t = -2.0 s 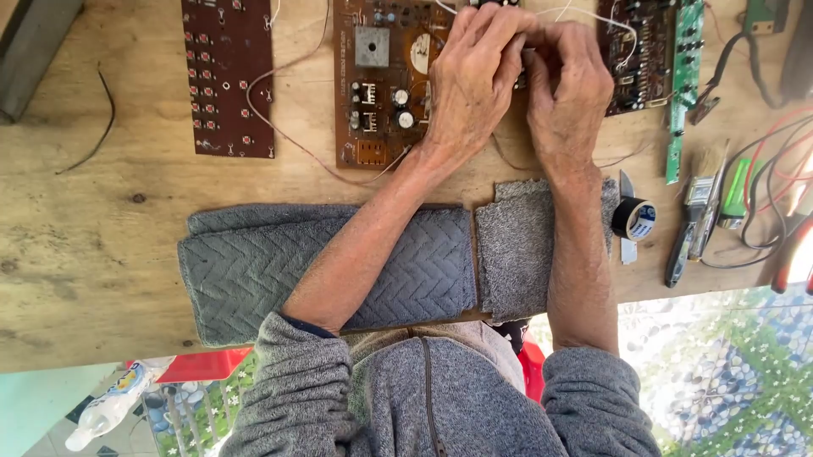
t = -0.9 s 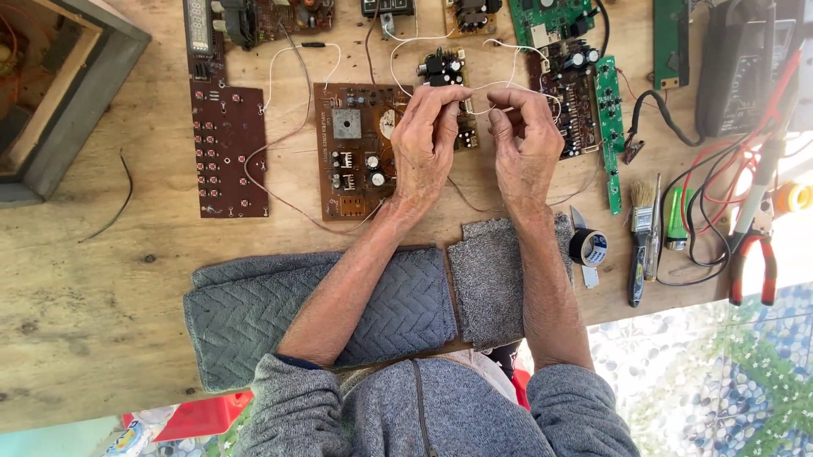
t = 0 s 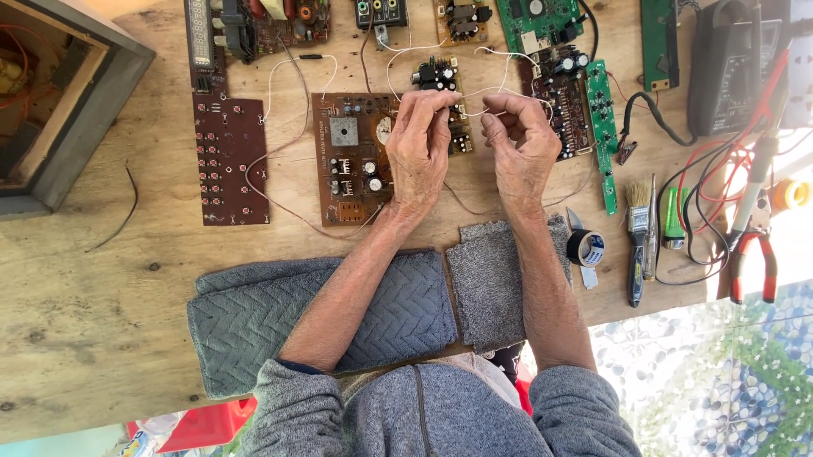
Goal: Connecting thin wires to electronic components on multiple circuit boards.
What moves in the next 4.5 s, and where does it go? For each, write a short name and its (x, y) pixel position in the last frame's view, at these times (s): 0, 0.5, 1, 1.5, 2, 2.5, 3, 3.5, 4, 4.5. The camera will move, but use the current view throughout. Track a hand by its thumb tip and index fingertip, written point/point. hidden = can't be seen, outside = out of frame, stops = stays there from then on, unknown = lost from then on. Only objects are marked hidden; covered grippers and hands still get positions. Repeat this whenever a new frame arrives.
left hand: (442, 107)/(457, 97) (449, 109)/(460, 95) (451, 109)/(465, 97) (454, 111)/(467, 100) (462, 112)/(468, 107) (462, 115)/(467, 113) (464, 115)/(470, 111) (465, 114)/(470, 112) (466, 115)/(470, 114) (469, 117)/(469, 120)
right hand: (485, 109)/(490, 98) (490, 110)/(497, 96) (490, 111)/(496, 97) (478, 112)/(484, 108) (483, 112)/(483, 111) stops

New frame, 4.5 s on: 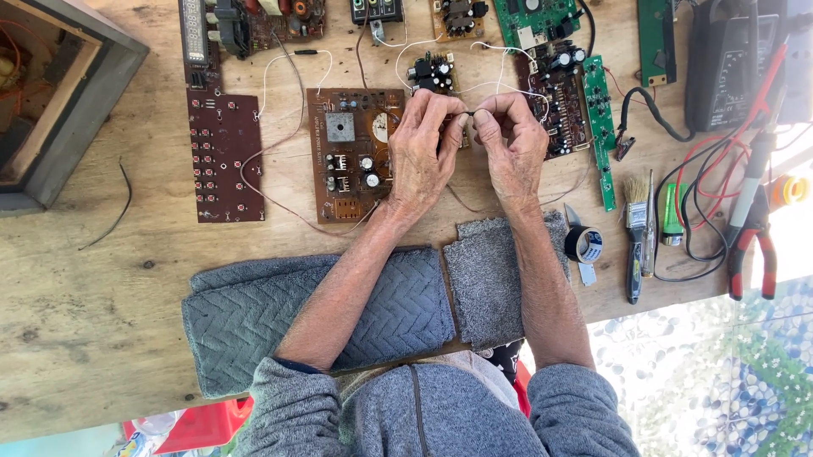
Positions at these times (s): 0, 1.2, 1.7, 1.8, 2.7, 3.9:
left hand: (464, 111)/(464, 114) (461, 111)/(463, 112) (462, 111)/(465, 98) (463, 113)/(465, 102) (459, 115)/(460, 115) (465, 110)/(466, 109)

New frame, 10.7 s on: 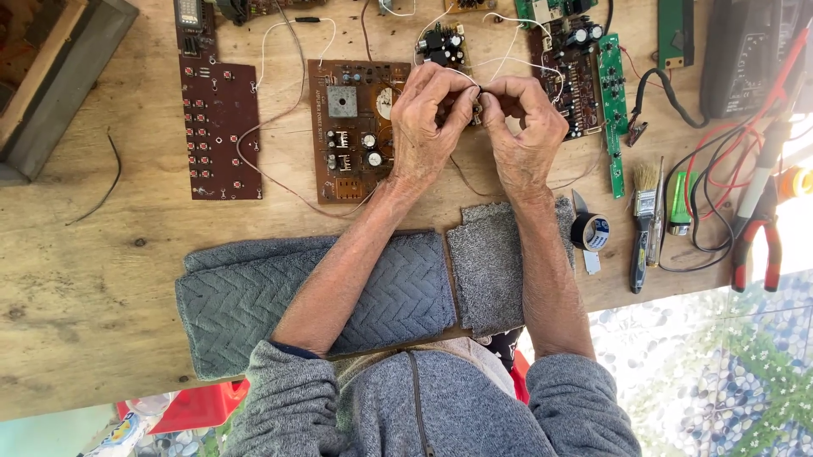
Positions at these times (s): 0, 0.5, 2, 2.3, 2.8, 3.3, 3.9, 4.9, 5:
left hand: (473, 87)/(472, 93) (472, 90)/(474, 99) (466, 91)/(468, 96) (462, 89)/(464, 97) (466, 96)/(469, 101) (465, 84)/(469, 85) (468, 79)/(474, 63) (468, 95)/(473, 91) (472, 93)/(478, 88)

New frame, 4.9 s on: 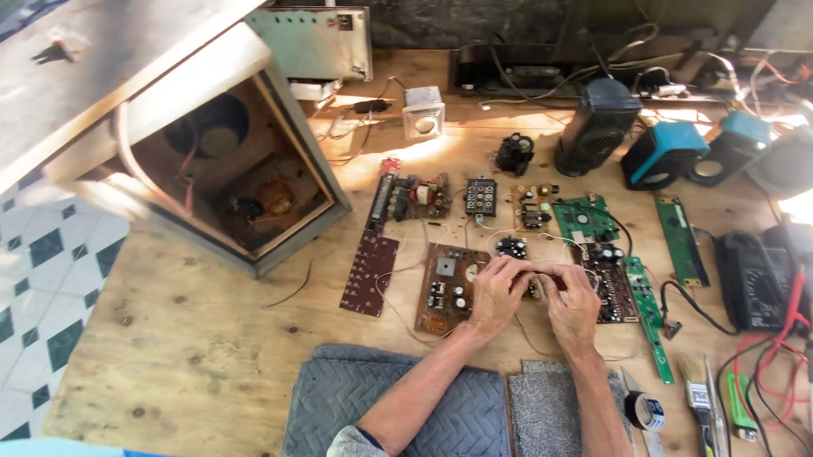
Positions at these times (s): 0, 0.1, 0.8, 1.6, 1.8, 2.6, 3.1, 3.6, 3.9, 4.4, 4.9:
thin white wire with black-covered splice: (536, 272) (538, 269) (540, 268) (539, 267) (539, 267) (539, 266) (538, 265) (543, 271) (526, 270) (516, 268) (509, 270)
left hand: (530, 272)/(533, 269) (533, 271)/(536, 268) (536, 271)/(536, 269) (533, 267)/(532, 270) (532, 268)/(533, 272) (534, 265)/(532, 268) (515, 258)/(529, 249) (546, 291)/(550, 286) (561, 305)/(556, 298) (566, 322)/(553, 318) (591, 361)/(593, 352)
right hand: (540, 272)/(544, 271) (542, 269)/(545, 269) (544, 269)/(546, 270) (543, 268)/(543, 268) (543, 267)/(543, 267) (547, 266)/(550, 263) (555, 272)/(552, 269) (545, 270)/(543, 267) (535, 273)/(530, 268) (522, 279)/(523, 267) (495, 295)/(500, 287)

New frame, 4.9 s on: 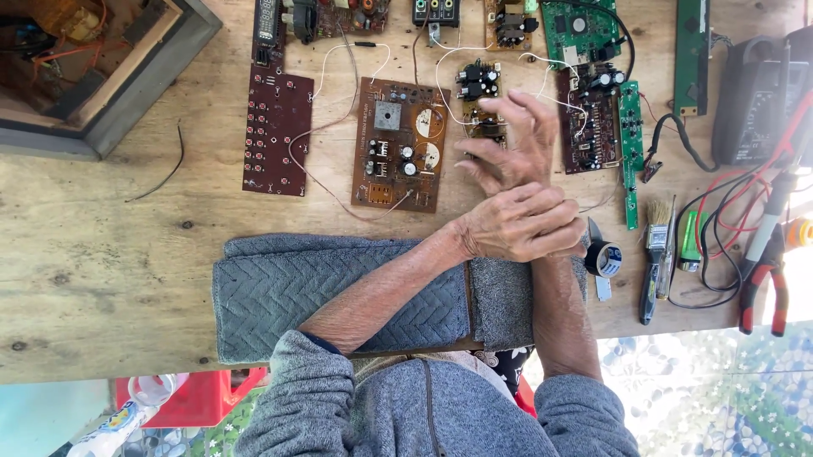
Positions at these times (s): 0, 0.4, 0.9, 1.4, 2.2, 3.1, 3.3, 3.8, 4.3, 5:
thin white wire with black-covered splice: (483, 124) (483, 124) (483, 124) (483, 124) (483, 124) (494, 131) (500, 130) (504, 132) stops
left hand: (579, 245)/(579, 228) (561, 231)/(570, 224) (563, 224)/(556, 220) (570, 231)/(566, 211) (570, 227)/(568, 210) (575, 225)/(564, 214) (572, 221)/(554, 216) (568, 216)/(555, 212) stops
right hand: (454, 158)/(460, 143) (440, 168)/(449, 151) (443, 164)/(446, 137) (477, 159)/(495, 112) (480, 161)/(490, 127) (575, 102)/(580, 99) (614, 96)/(608, 99) (573, 101)/(578, 98) (568, 104)/(570, 104) (605, 97)/(608, 95)

